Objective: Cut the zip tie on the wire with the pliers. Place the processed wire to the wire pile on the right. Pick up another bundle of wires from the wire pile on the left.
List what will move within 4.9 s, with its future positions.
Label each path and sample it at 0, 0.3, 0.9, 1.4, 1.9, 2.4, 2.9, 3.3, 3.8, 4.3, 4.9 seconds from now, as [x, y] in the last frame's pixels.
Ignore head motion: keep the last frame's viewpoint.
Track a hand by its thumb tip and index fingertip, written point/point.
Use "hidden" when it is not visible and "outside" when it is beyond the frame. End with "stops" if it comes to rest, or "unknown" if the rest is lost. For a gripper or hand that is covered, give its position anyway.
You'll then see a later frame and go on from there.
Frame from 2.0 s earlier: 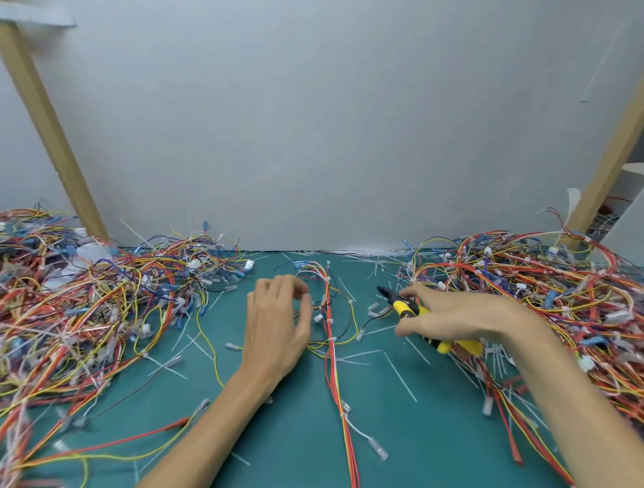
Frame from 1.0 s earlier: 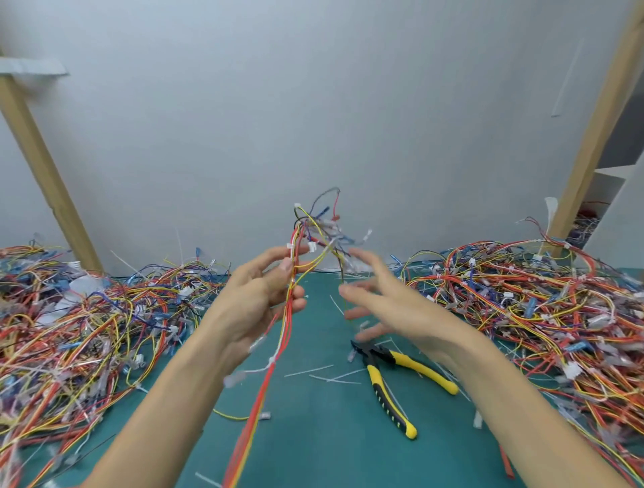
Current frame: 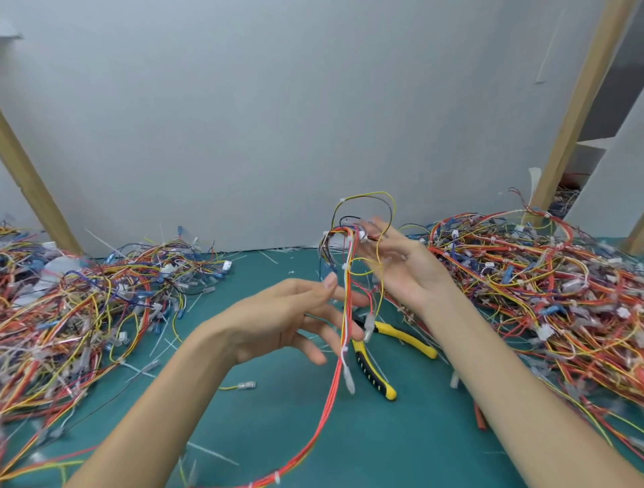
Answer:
red and yellow wire harness: [347, 312] [359, 311] [343, 289] [326, 267] [474, 206] [451, 285] hidden hidden hidden hidden hidden
red and yellow wire harness with blue terminals: hidden hidden hidden hidden hidden hidden hidden hidden hidden [148, 285] [163, 206]
left hand: [341, 278]/[370, 308] [354, 349]/[377, 340] [343, 332]/[335, 329] [330, 294]/[325, 285] [487, 281]/[489, 252] [295, 322]/[298, 305] [256, 309]/[265, 305] [253, 313]/[255, 305] [171, 232]/[183, 208] [164, 264]/[141, 277] [191, 121]/[182, 126]
right hand: [367, 248]/[363, 218] [386, 237]/[386, 213] [407, 227]/[399, 205] [393, 224]/[380, 190] [439, 145]/[445, 159] [453, 264]/[455, 242] [285, 318]/[286, 290] [288, 322]/[283, 299] stops

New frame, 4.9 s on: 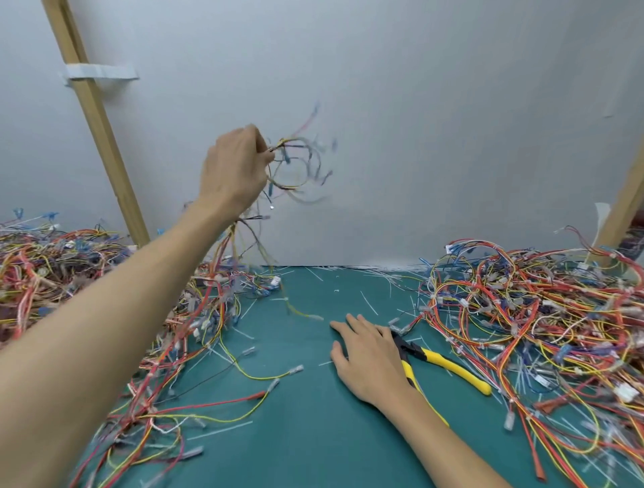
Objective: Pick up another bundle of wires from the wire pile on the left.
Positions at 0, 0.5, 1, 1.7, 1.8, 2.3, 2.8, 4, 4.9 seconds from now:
red and yellow wire harness with blue terminals: [236, 221] [298, 304] [294, 317] [300, 318] [299, 318] [309, 315] [330, 320] [381, 337] [377, 341]
left hand: [268, 150]/[260, 153] [361, 270]/[353, 269] [312, 287]/[323, 257] [280, 258]/[282, 257] [258, 228]/[259, 225] [244, 259]/[310, 245] [298, 292]/[294, 308] [279, 288]/[274, 287] [282, 248]/[289, 253]
right hand: [335, 337]/[331, 317] [330, 298]/[314, 305] [334, 290]/[316, 295] [337, 300]/[322, 294] [338, 299]/[325, 296] [349, 287]/[336, 282] [373, 282]/[357, 280] [408, 245]/[385, 257] [386, 255]/[379, 276]

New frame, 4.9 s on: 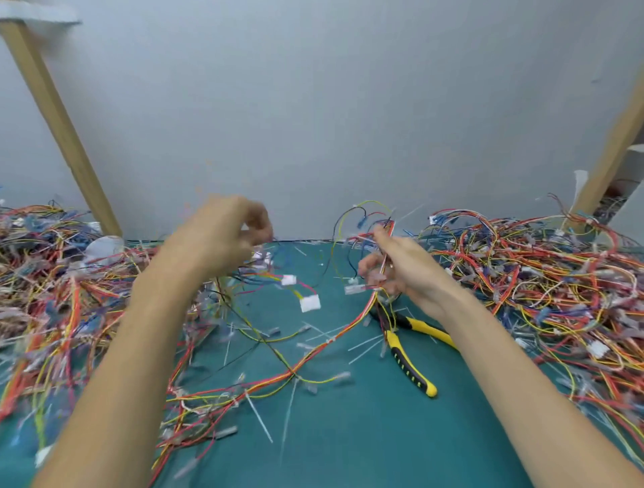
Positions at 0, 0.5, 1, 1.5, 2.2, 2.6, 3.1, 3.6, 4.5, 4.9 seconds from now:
red and yellow wire harness with blue terminals: [364, 312] [392, 315] [424, 306] [436, 281] [350, 281] [353, 275] [364, 257] [346, 279] [351, 295] [350, 300]
loose red, yellow and black wire harness: [206, 402] [206, 402] [206, 402] hidden hidden [191, 413] [252, 293] [283, 269] hidden hidden
left hand: [262, 219]/[270, 223] [165, 208]/[172, 206] [199, 231]/[220, 207] [344, 339]/[346, 345] [346, 287]/[359, 294] outside/[108, 481] [286, 300]/[283, 291] [289, 264]/[287, 272] [314, 217]/[335, 209] [313, 228]/[325, 205]
right hand: [373, 224]/[365, 246] [391, 218]/[395, 241] [417, 200]/[410, 227] [443, 170]/[417, 182] [337, 301]/[332, 259] [351, 269]/[343, 243] [363, 250]/[362, 223] [341, 267]/[342, 228] [333, 299]/[310, 288] [329, 298]/[308, 289]

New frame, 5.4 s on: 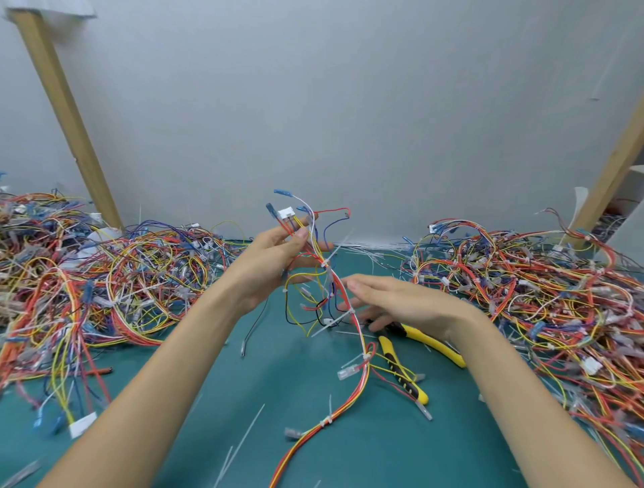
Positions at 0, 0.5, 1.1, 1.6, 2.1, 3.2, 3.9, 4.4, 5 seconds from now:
red and yellow wire harness with blue terminals: [352, 314] [352, 311] [360, 296] [381, 307] [384, 304] [352, 316] [351, 323] [317, 325] [322, 328]
left hand: [307, 228]/[320, 219] [311, 223]/[322, 219] [294, 221]/[346, 253] [359, 312]/[388, 327] [358, 291]/[392, 318] [360, 265]/[371, 254] [301, 245]/[300, 244] [304, 238]/[306, 238] [316, 235]/[315, 226]
right hand: [346, 280]/[327, 287] [337, 267]/[314, 262] [359, 232]/[333, 220] [384, 233]/[373, 213] [395, 227]/[386, 208] [378, 263]/[373, 289] [365, 271]/[313, 284] [356, 262]/[296, 290] [358, 267]/[301, 301]

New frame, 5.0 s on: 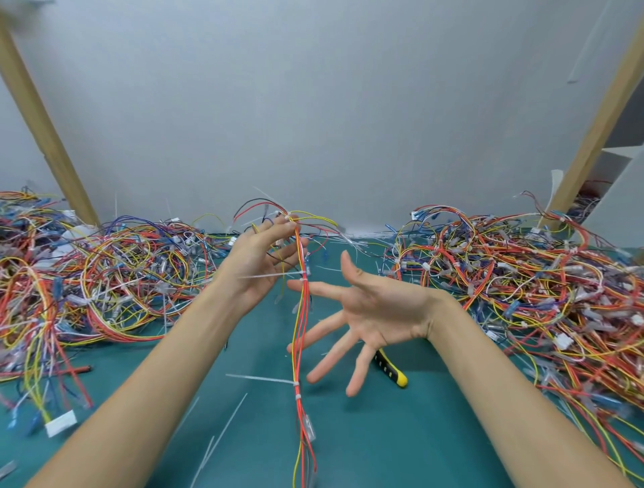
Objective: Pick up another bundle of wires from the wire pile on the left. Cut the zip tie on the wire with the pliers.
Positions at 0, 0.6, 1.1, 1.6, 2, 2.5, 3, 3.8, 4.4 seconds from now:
yellow-handled cutting pliers: [387, 364] [387, 364] [387, 364] [387, 364] [387, 364] [387, 364] [387, 364] [378, 317] [370, 269]
red and yellow wire harness with blue terminals: [303, 317] [364, 307] [352, 306] [317, 316] [313, 322] [311, 326] [306, 336] stops
left hand: [294, 225]/[293, 216] [348, 321]/[363, 310] [289, 310]/[309, 262] [320, 240]/[312, 227] [303, 264]/[314, 249] [322, 278]/[321, 286] [307, 303]/[315, 288] [312, 289]/[305, 302] [307, 275]/[296, 303]
right hand: [333, 254]/[279, 290] [361, 232]/[339, 235] [349, 241]/[345, 215] [316, 283]/[328, 251] [313, 294]/[311, 269] [311, 287]/[323, 263] [371, 289]/[358, 288] [386, 323]/[390, 314] [359, 270]/[365, 293]

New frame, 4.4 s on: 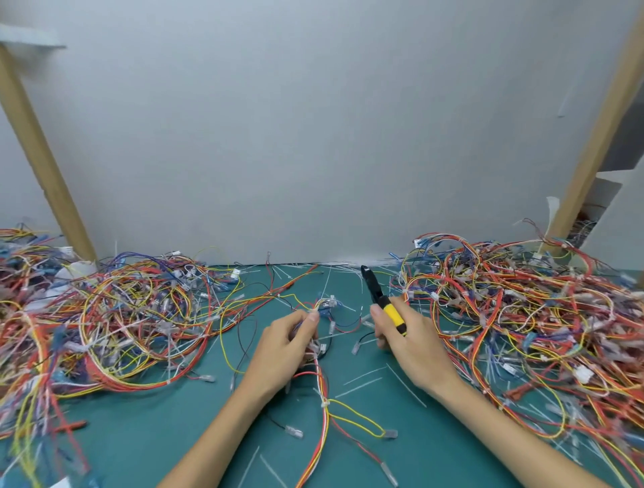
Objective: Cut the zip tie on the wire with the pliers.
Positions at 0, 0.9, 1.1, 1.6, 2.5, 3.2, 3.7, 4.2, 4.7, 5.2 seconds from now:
yellow-handled cutting pliers: [388, 308] [404, 318] [408, 308] [371, 331] [376, 342] [371, 342] [362, 338] [366, 334] stops
red and yellow wire harness with blue terminals: [320, 380] [321, 384] [322, 387] [323, 390] [335, 402] [333, 401] stops
left hand: [317, 311]/[306, 341] [318, 319]/[325, 341] [321, 321]/[324, 343] [316, 320]/[319, 345] [333, 334]/[334, 357] [332, 333]/[331, 355] stops
right hand: [372, 306]/[377, 328] [395, 305]/[382, 332] [392, 310]/[390, 327] [370, 347]/[378, 323] [372, 352]/[387, 343] [367, 347]/[381, 341] [359, 340]/[377, 336] [362, 345]/[370, 329] [365, 344]/[378, 338] [366, 347]/[371, 326]

